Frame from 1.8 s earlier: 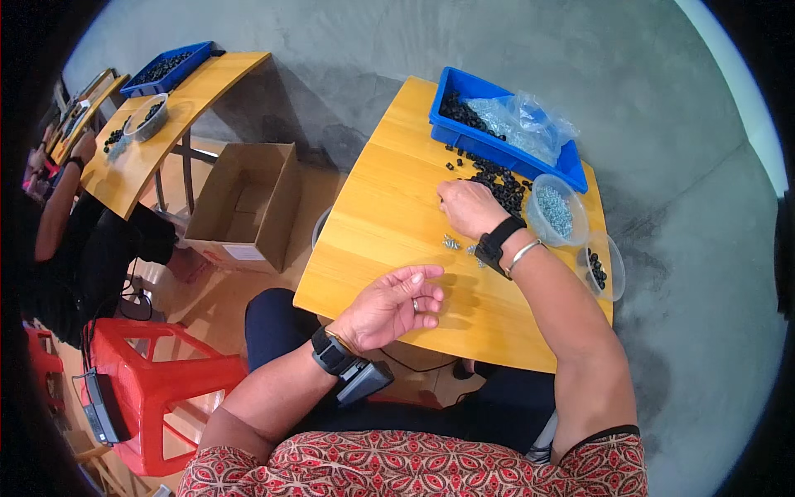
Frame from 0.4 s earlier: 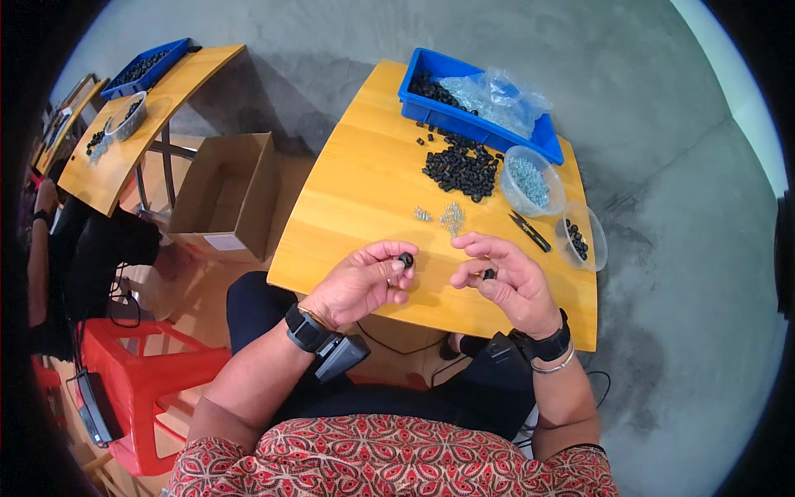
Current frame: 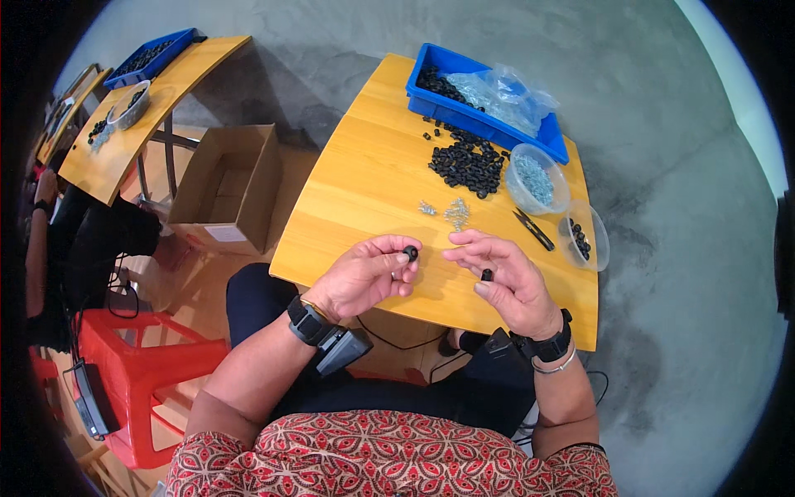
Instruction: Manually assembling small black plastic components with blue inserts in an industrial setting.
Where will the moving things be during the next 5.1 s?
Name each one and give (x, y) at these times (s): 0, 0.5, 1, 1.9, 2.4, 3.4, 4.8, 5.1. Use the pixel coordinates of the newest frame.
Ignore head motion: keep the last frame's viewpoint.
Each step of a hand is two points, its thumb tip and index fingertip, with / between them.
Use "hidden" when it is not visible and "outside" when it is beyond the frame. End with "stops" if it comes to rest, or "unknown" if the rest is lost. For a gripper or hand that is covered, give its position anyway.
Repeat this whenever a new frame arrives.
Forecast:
small black plastic plug: (487, 275) (509, 214) hidden hidden (505, 224) hidden hidden hidden
small metal spring: hidden hidden hidden hidden (480, 218) hidden hidden (472, 237)
right hand: (477, 285)/(470, 247) (493, 210)/(489, 209) (464, 222)/(467, 220) (458, 231)/(467, 228) (486, 225)/(492, 225) (502, 233)/(507, 231) (491, 220)/(494, 218) (482, 241)/(483, 238)

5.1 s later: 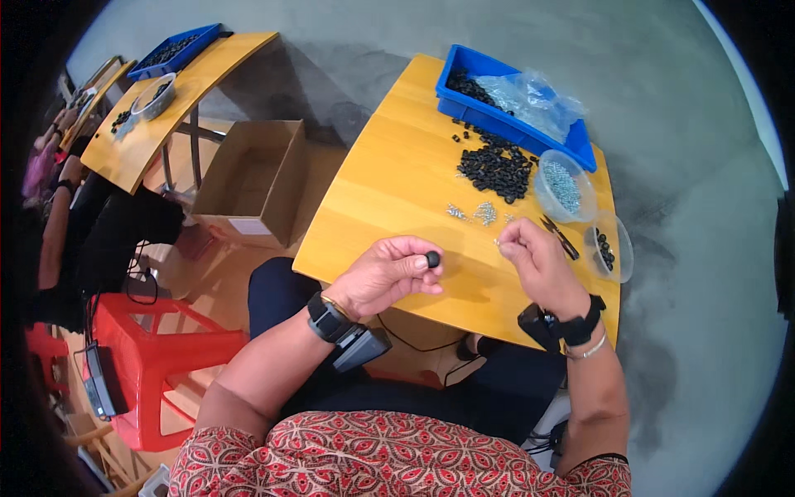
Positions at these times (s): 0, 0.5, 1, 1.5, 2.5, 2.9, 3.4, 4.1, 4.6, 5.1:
black plastic socket cap: (432, 258) (432, 254) (439, 265) (441, 268) (444, 267) (443, 267) (447, 278) (445, 264) stops
small metal spring: (497, 241) (453, 266) (453, 255) (444, 270) (449, 273) (455, 274) hidden hidden hidden hidden
left hand: (425, 257)/(440, 251) (424, 257)/(442, 247) (439, 272)/(453, 258) (445, 274)/(456, 262) (441, 274)/(452, 264) (438, 273)/(450, 265) (442, 282)/(453, 275) (436, 264)/(456, 263) stops
right hand: (507, 246)/(508, 243) (467, 270)/(469, 264) (466, 261)/(468, 257) (454, 276)/(457, 270) (461, 278)/(462, 272) (468, 279)/(472, 272) (460, 283)/(469, 274) (505, 262)/(486, 264) (492, 274)/(478, 255) (487, 270)/(478, 258)

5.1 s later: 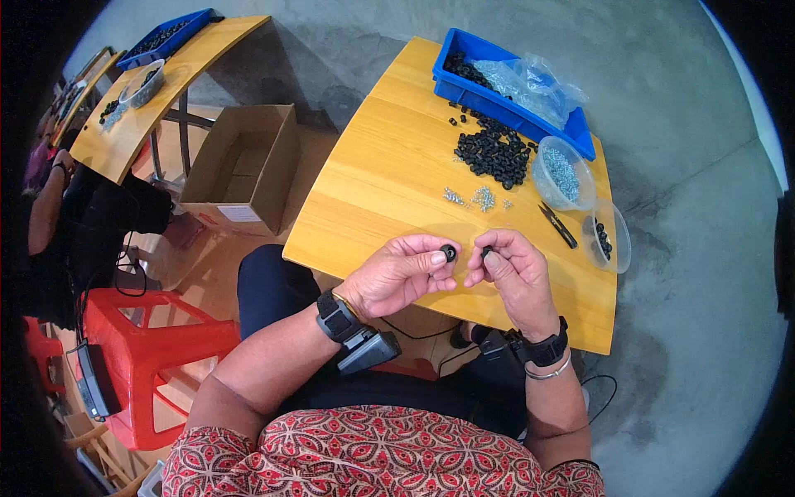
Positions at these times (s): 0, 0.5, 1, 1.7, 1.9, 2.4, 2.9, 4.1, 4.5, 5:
black plastic socket cap: (448, 252) (450, 252) (453, 253) (458, 257) (457, 260) (458, 266) (460, 265) (458, 258) stops
small black plastic plug: (487, 252) (490, 249) (479, 252) (469, 259) (467, 263) (465, 268) (468, 267) (463, 259) stops
left hand: (436, 254)/(455, 248) (440, 254)/(455, 248) (442, 254)/(460, 248) (449, 260)/(465, 251) (452, 262)/(466, 254) (451, 260)/(464, 259) (454, 264)/(468, 259) (453, 256)/(462, 257) (451, 255)/(464, 251) (447, 255)/(463, 248)
right hand: (487, 257)/(478, 244) (496, 252)/(492, 240) (478, 262)/(485, 249) (471, 266)/(472, 257) (469, 269)/(473, 263) (465, 270)/(471, 267) (470, 269)/(475, 271) (465, 260)/(470, 270) (467, 259)/(466, 280) (465, 261)/(463, 282)

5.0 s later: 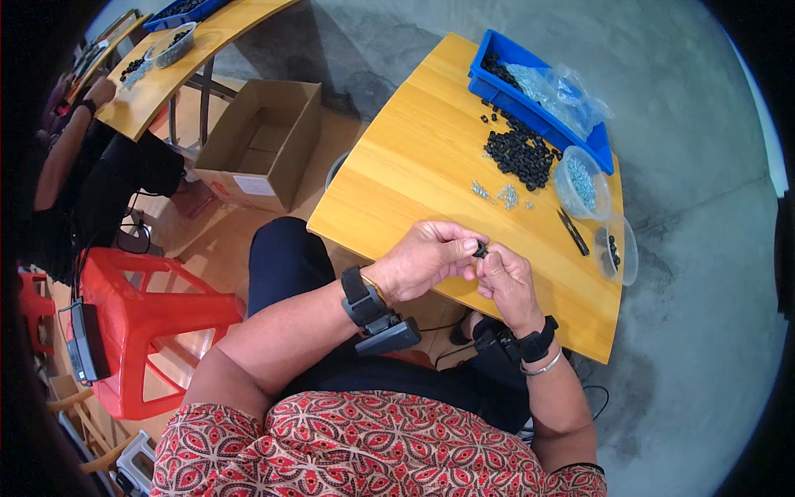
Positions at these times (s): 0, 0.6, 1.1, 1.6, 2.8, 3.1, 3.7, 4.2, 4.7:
black plastic socket cap: (479, 248) (481, 250) (479, 252) (481, 255) (475, 257) (494, 255) (502, 296) (519, 281) (511, 275)
left hand: (473, 245)/(488, 240) (473, 245)/(485, 242) (472, 248)/(486, 243) (475, 249)/(479, 215) (477, 256)/(492, 227) (469, 247)/(488, 221) (528, 335)/(526, 292) (515, 283)/(513, 269) (503, 267)/(503, 286)
right hand: (490, 253)/(484, 274) (480, 261)/(482, 273) (476, 264)/(480, 260) (478, 266)/(472, 243) (463, 266)/(469, 248) (489, 269)/(482, 247) (509, 310)/(485, 286) (523, 295)/(503, 269) (523, 293)/(500, 256)

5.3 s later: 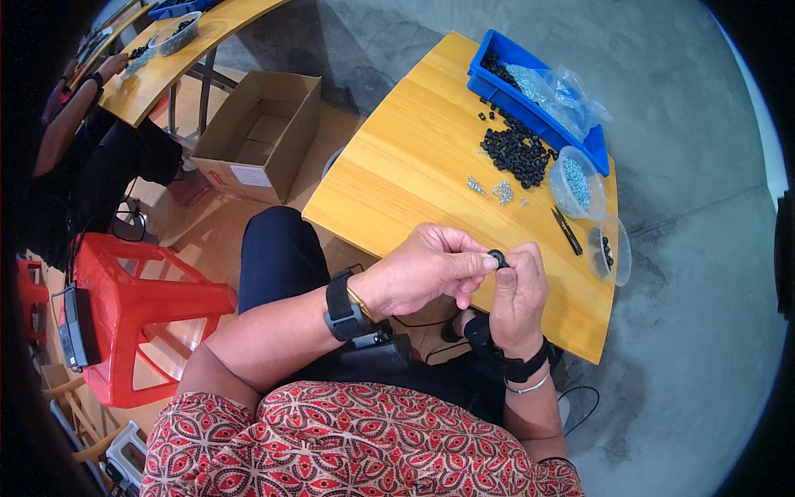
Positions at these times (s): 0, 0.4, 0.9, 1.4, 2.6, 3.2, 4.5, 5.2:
black plastic socket cap: (496, 258) (494, 255) (487, 254) (489, 252) (486, 262) (488, 264) (485, 261) (485, 278)
left hand: (487, 259)/(493, 262) (490, 260)/(494, 261) (483, 255)/(480, 263) (482, 254)/(483, 263) (478, 260)/(484, 265) (479, 260)/(478, 272) (473, 253)/(480, 275) (501, 326)/(510, 244)
right hand: (500, 264)/(504, 268) (508, 258)/(497, 280) (495, 257)/(497, 268) (499, 254)/(496, 271) (493, 270)/(495, 284) (489, 282)/(484, 248) (471, 273)/(477, 249) (458, 294)/(482, 258)

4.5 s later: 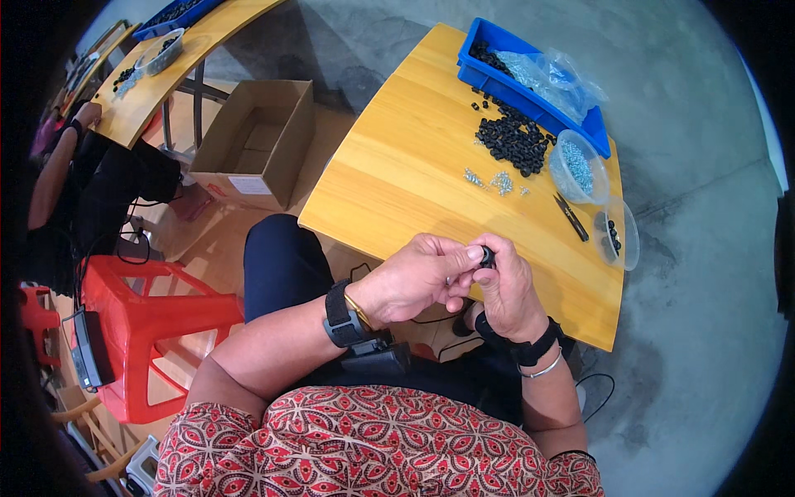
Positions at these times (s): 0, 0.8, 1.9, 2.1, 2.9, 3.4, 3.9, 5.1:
black plastic socket cap: (486, 256) (486, 274) (511, 264) (505, 260) (489, 268) hidden hidden hidden
small black plastic plug: (488, 263) hidden hidden (514, 265) (497, 267) hidden hidden hidden
left hand: (473, 248)/(482, 270) (505, 322)/(510, 237) (492, 243)/(504, 265) (492, 248)/(501, 259) (484, 259)/(485, 270) (447, 212)/(461, 224) (436, 202)/(458, 211) (443, 207)/(466, 217)
right hand: (472, 269)/(477, 243) (459, 292)/(481, 253) (514, 283)/(505, 240) (532, 268)/(511, 239) (495, 275)/(500, 260) (622, 233)/(627, 226) (540, 180)/(540, 174) (515, 201)/(514, 190)

